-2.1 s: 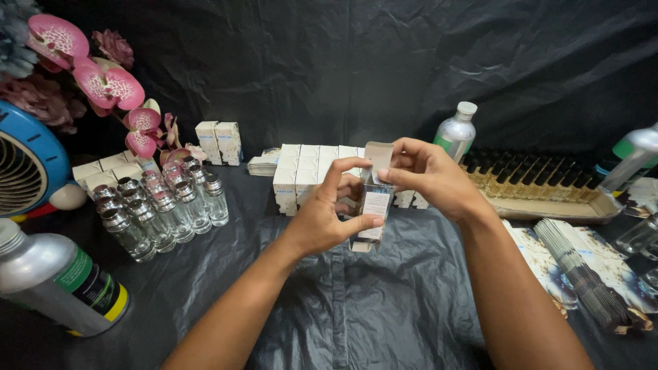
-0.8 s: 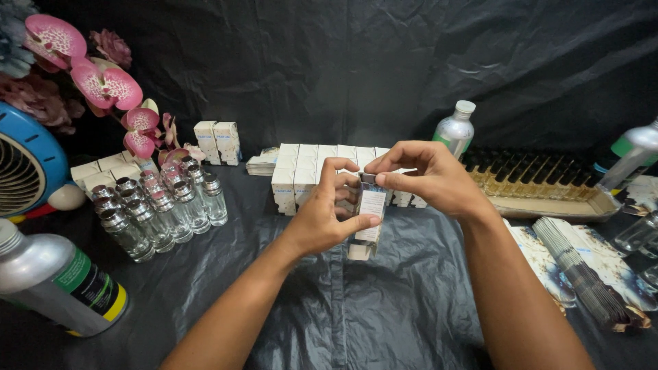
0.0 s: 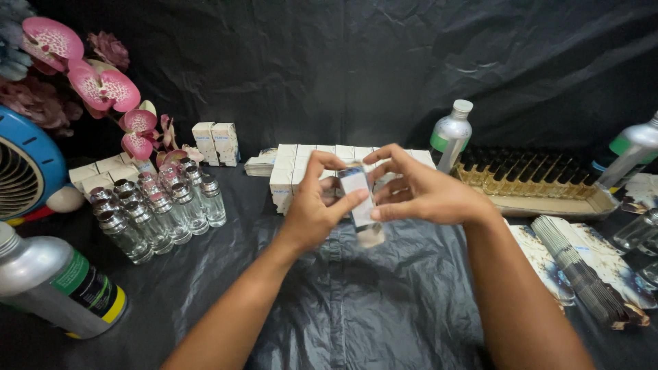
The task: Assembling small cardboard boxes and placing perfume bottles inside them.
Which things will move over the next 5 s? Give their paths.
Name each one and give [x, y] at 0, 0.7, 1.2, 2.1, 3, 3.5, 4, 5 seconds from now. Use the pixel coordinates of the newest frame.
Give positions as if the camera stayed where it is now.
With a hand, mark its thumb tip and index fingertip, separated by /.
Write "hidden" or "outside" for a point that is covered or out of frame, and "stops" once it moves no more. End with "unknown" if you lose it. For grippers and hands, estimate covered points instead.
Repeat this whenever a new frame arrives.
small white and blue perfume box: [359, 199] [367, 203] [419, 222] [474, 214] [395, 220] [370, 230] stops
small amber perfume bottle with black cap: hidden hidden hidden [499, 183] [419, 170] hidden hidden hidden
left hand: [364, 194]/[342, 169] [372, 220]/[368, 180] [422, 234]/[412, 208] [481, 218]/[473, 192] [402, 226]/[391, 199] [377, 238]/[365, 206] [374, 239]/[362, 206] [374, 235]/[378, 205]
right hand: [373, 221]/[365, 166] [381, 208]/[382, 140] [459, 143]/[447, 159] [509, 179]/[501, 173] [435, 154]/[430, 140] [372, 212]/[372, 207] [383, 191]/[373, 188] [384, 197]/[375, 186]

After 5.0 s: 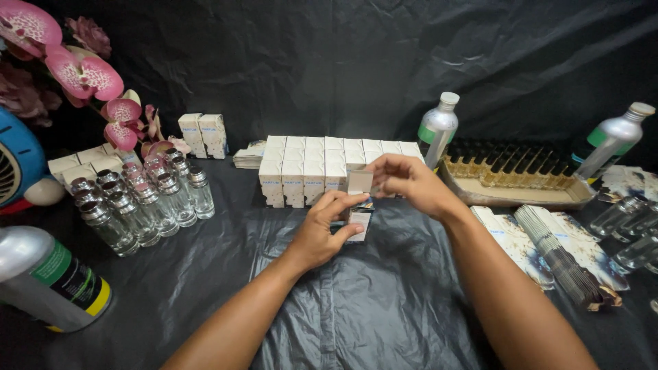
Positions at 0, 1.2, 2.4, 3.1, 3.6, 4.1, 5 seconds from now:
right hand: [373, 188]/[364, 177] [361, 178]/[356, 174] [351, 179]/[351, 176] [362, 177]/[355, 173] [362, 177]/[355, 174] [363, 178]/[355, 174] [359, 193]/[355, 185]

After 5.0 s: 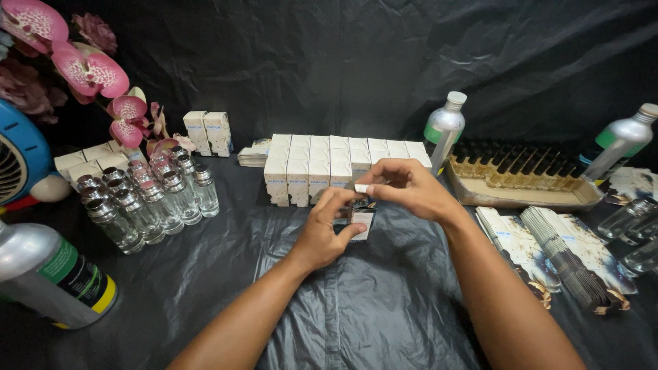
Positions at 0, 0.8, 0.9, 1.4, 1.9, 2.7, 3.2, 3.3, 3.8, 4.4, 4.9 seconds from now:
small white and blue perfume box: [361, 220] [360, 219] [360, 219] [365, 219] [366, 219] [363, 186] [362, 187] stops
left hand: [366, 225]/[362, 197] [367, 226]/[346, 198] [366, 226]/[346, 198] [369, 233]/[350, 200] [365, 226]/[362, 196] [349, 191]/[350, 171] [358, 182]/[358, 168] [357, 183]/[358, 168] [358, 184]/[359, 168] [402, 175]/[400, 169] [495, 233]/[497, 232]
right hand: [363, 191]/[359, 184] [363, 208]/[363, 202] [362, 212]/[362, 204] [385, 224]/[365, 197] [378, 223]/[373, 203] [374, 189]/[374, 174] [367, 192]/[368, 169] [366, 195]/[367, 168] [365, 200]/[364, 168] [426, 154]/[425, 149] [519, 238]/[526, 230]

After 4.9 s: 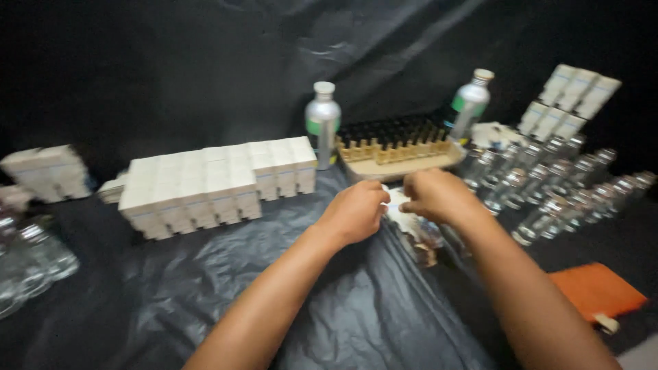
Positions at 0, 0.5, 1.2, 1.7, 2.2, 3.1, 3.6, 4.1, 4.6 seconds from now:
small white and blue perfume box: [413, 224] [417, 216] [427, 202] [335, 188] [237, 190] [222, 199] [221, 199] [224, 200] [227, 197]
left hand: [382, 209]/[384, 207] [401, 218]/[399, 219] [452, 170]/[412, 166] [362, 179]/[344, 158] [252, 168]/[245, 161] [232, 177]/[230, 171] [232, 178]/[229, 171] [234, 177]/[232, 172] [200, 160]/[132, 144]
right hand: [403, 208]/[409, 199] [413, 222]/[426, 202] [419, 204]/[412, 156] [355, 177]/[354, 134] [264, 188]/[273, 171] [253, 218]/[261, 208] [250, 222]/[259, 210] [250, 196]/[260, 192] [266, 194]/[259, 165]

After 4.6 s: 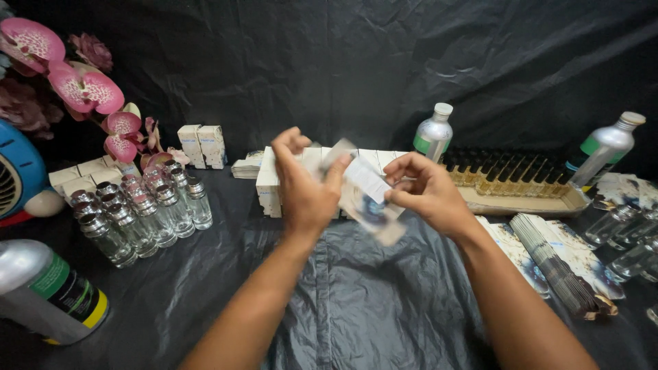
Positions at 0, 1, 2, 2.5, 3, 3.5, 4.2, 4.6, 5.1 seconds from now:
small white and blue perfume box: [362, 192] [364, 204] [354, 196] [360, 201] [355, 201] [350, 193] [351, 201] [349, 212] [342, 214]
left hand: [346, 156]/[298, 133] [374, 185]/[371, 186] [364, 176]/[358, 185] [369, 179]/[363, 190] [362, 175]/[358, 188] [358, 176]/[353, 183] [361, 200]/[350, 183] [354, 214]/[344, 184] [346, 216]/[330, 174]
right hand: [385, 197]/[384, 170] [381, 183]/[385, 183] [364, 221]/[369, 215] [370, 197]/[377, 201] [376, 183]/[374, 186] [367, 198]/[365, 194] [377, 178]/[372, 176] [374, 137]/[363, 151] [346, 144]/[345, 154]

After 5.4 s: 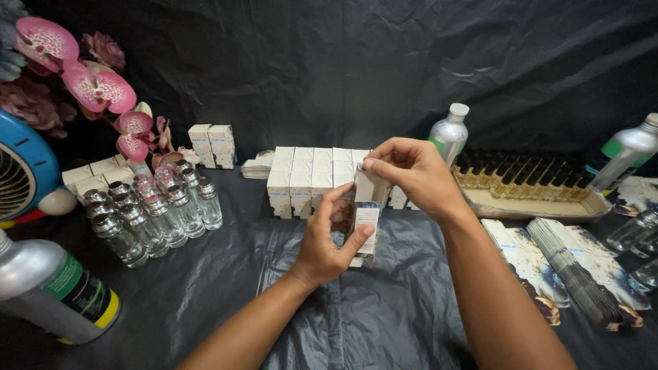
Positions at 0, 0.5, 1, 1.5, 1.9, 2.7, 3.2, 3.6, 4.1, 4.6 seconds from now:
right hand: [364, 163]/[363, 160] [369, 171]/[362, 164] [372, 172]/[364, 165] [366, 173]/[362, 167] [361, 174]/[363, 170] [370, 174]/[364, 169] [366, 176]/[362, 170] [361, 176]/[362, 172] [363, 176]/[361, 171] [371, 177]/[361, 167]

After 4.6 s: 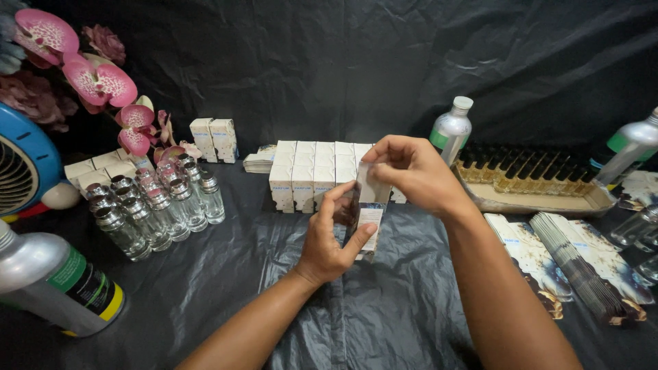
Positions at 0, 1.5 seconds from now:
right hand: [371, 171]/[361, 161] [362, 188]/[362, 182]

